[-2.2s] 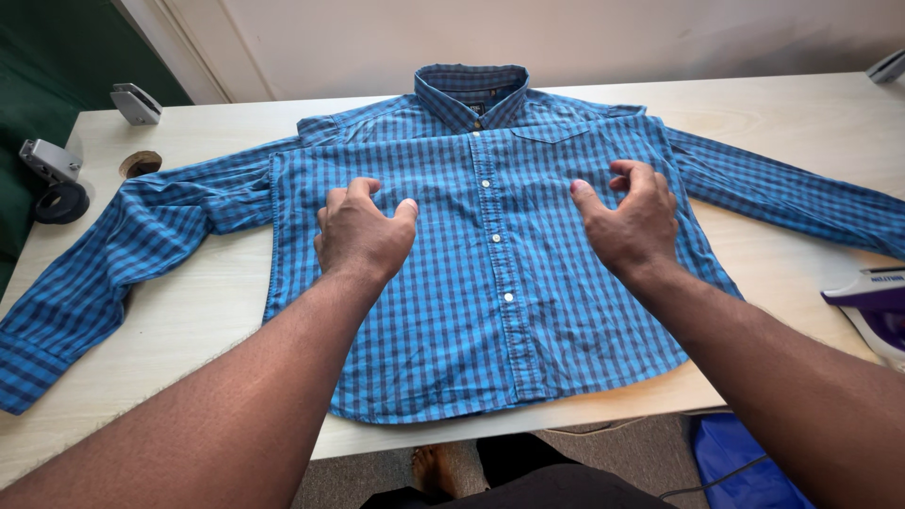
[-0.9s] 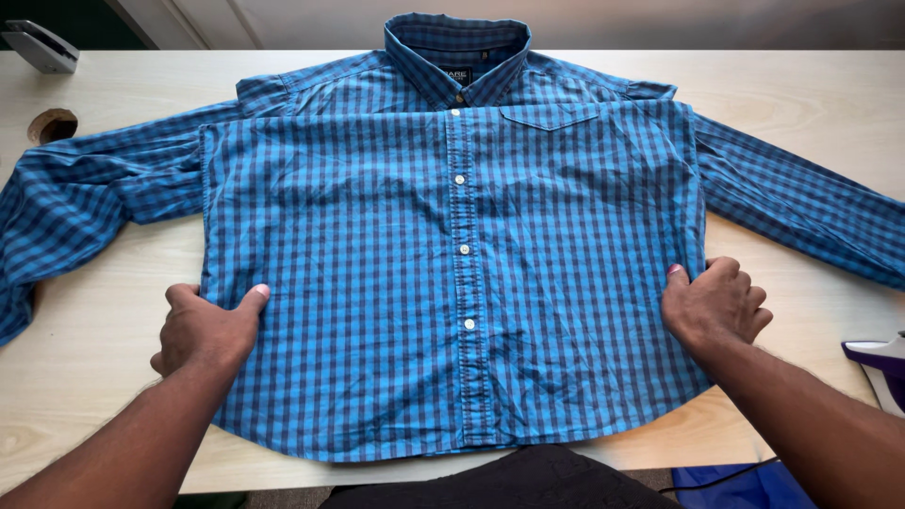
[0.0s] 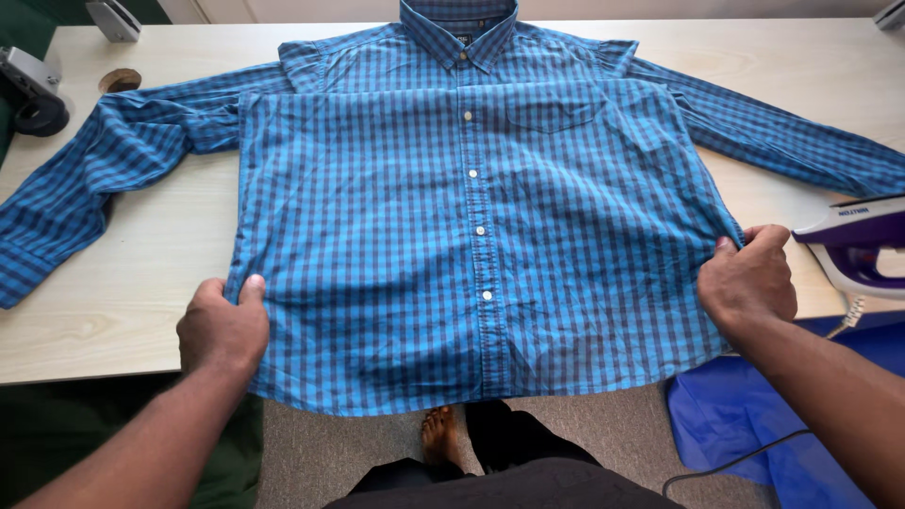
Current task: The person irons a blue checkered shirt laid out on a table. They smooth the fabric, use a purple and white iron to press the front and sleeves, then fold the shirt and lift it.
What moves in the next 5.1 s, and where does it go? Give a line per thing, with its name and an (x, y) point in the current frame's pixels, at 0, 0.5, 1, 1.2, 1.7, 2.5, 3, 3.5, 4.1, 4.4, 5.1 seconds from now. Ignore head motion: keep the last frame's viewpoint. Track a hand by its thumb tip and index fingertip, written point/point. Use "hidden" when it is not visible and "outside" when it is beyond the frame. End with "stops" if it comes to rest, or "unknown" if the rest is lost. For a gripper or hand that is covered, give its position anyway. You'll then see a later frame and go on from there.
blue checkered shirt: (477, 212) (473, 226) (478, 239) (479, 237) (476, 243) (476, 217) (476, 217) (476, 217) (476, 217) (476, 217) (482, 237)
left hand: (256, 281)/(235, 295) (251, 357)/(225, 367) (262, 401)/(236, 408) (266, 410)/(236, 412) (266, 415)/(232, 414) (349, 178)/(306, 172) (377, 100)/(335, 95) (393, 21)/(354, 14) outside outside outside
right hand: (721, 240)/(755, 239) (736, 305)/(771, 308) (735, 342)/(766, 341) (726, 350)/(756, 344) (708, 362)/(748, 351) (649, 189)/(686, 185) (617, 116)/(651, 114) (577, 31)/(606, 32) outside outside outside

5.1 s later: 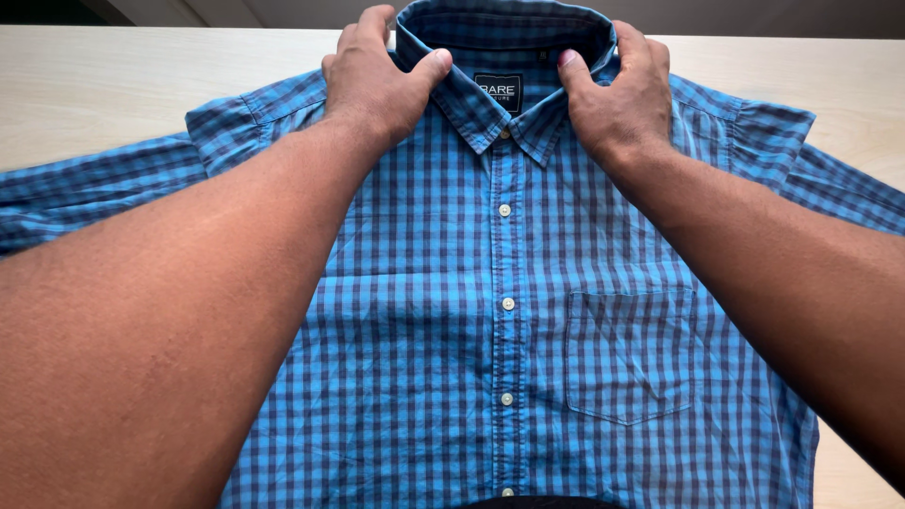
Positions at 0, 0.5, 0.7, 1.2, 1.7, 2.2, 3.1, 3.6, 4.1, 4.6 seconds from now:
blue checkered shirt: (506, 332) (505, 331) (508, 326) (508, 312) (497, 346) (521, 389) (520, 363) (513, 372) (602, 423) outside
left hand: (439, 64)/(390, 18) (450, 59)/(422, 51) (452, 61)/(434, 59) (473, 96)/(437, 75) (504, 203)/(442, 146) (741, 500)/(654, 301) (766, 426)/(706, 323) (776, 436)/(710, 324) outside unknown
right hand: (570, 60)/(610, 32) (609, 50)/(611, 61) (630, 46)/(633, 59) (675, 73)/(676, 87) (712, 123)/(706, 135) (862, 268)/(769, 271) (789, 423)/(878, 414) (817, 405)/(830, 382) outside outside

